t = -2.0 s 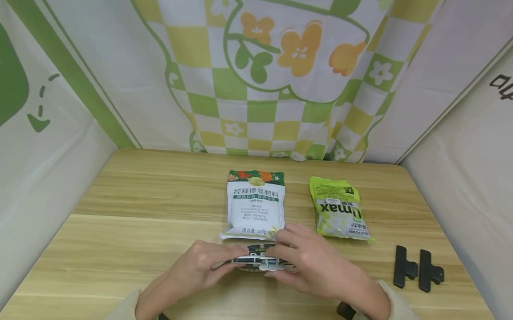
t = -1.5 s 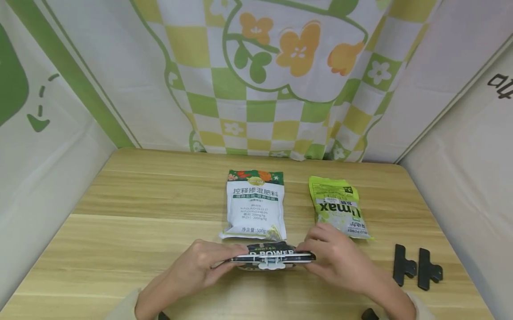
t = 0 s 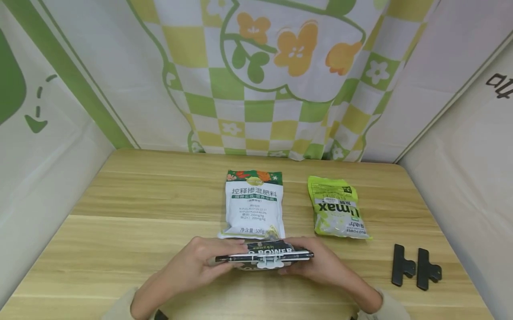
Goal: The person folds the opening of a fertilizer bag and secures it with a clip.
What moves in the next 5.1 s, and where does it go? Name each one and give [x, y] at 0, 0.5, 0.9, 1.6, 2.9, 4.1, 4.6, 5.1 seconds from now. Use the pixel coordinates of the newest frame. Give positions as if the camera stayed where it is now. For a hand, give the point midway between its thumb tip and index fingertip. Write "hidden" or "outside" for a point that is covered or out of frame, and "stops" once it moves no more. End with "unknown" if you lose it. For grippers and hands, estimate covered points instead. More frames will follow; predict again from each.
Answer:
black and white Loose Soil bag with decorative clip: [265, 256] [266, 257] [258, 258] [240, 246] [198, 211] [179, 198] [177, 198] [175, 196]
left hand: [238, 256] [237, 252] [232, 245] [211, 223] [177, 180] [164, 174] [162, 174] [159, 173]
right hand: [269, 259] [269, 261] [265, 264] [255, 256] [212, 222] [193, 213] [186, 211] [188, 210]

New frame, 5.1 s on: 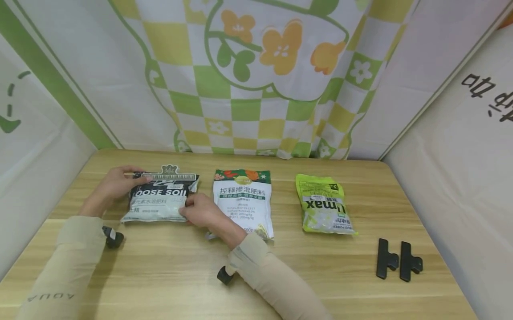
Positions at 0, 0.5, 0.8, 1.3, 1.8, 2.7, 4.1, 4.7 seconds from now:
left hand: [145, 174] [141, 175] [140, 174] [133, 165] [166, 153] [205, 180] [218, 190] [220, 192]
right hand: [175, 211] [175, 210] [174, 210] [177, 209] [202, 204] [266, 215] [251, 219] [250, 218]

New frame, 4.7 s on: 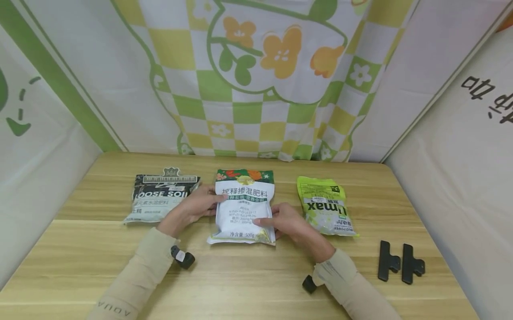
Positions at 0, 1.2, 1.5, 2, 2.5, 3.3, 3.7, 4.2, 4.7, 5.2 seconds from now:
white fertilizer bag with green floral top: [244, 207] [248, 207] [246, 213] [245, 229] [243, 234] [241, 234] [240, 233] stops
left hand: [222, 194] [218, 197] [217, 209] [216, 228] [214, 236] [207, 237] [225, 220] [198, 227] [202, 234] [207, 230]
right hand: [252, 219] [252, 225] [250, 229] [249, 236] [247, 243] [252, 225] [250, 221] [255, 224] [263, 224] [271, 228]

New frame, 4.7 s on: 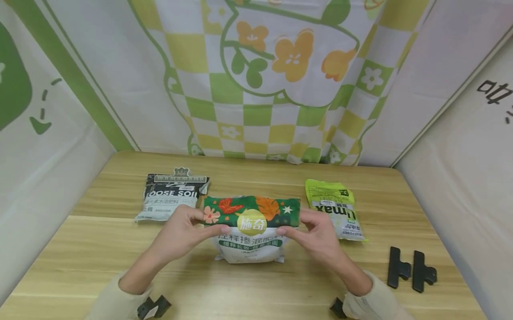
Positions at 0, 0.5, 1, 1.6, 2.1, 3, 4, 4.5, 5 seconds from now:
white fertilizer bag with green floral top: [251, 231] [251, 230] [251, 231] [251, 231] [252, 240] [251, 246] [253, 242] [255, 247] [255, 248]
left hand: [212, 234] [216, 229] [207, 226] [221, 207] [224, 227] [228, 237] [230, 234] [230, 245] [229, 247]
right hand: [272, 226] [279, 229] [279, 229] [274, 210] [270, 226] [265, 238] [269, 229] [271, 239] [272, 242]

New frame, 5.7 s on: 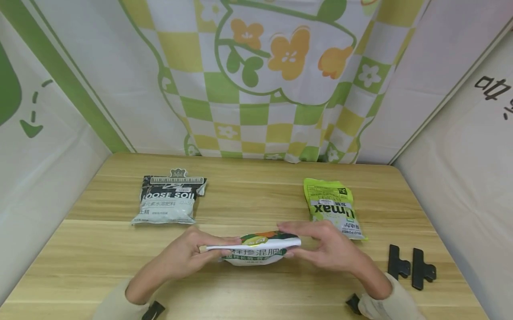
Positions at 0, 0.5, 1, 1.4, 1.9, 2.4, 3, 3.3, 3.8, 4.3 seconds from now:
black bag clip: [397, 265] [397, 265] [397, 265] [397, 265] [395, 267] [393, 267] [393, 265] [388, 250] [375, 231] [353, 211]
right hand: [275, 240] [295, 237] [329, 237] [356, 237] [378, 250] [384, 264] [380, 253] [378, 238] [368, 221] [350, 208]

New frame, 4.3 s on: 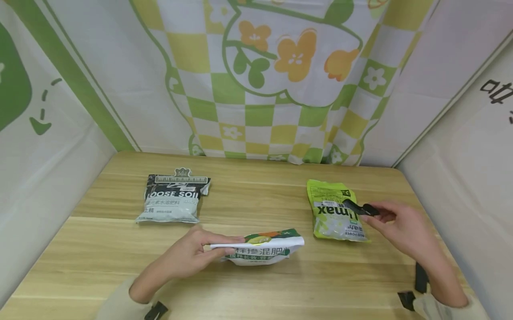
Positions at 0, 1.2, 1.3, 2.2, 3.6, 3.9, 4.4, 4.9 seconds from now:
black bag clip: [361, 210] [304, 202] [299, 204] [275, 231] [260, 238] stops
right hand: [354, 210] [297, 216] [293, 218] [267, 240] [251, 244] stops

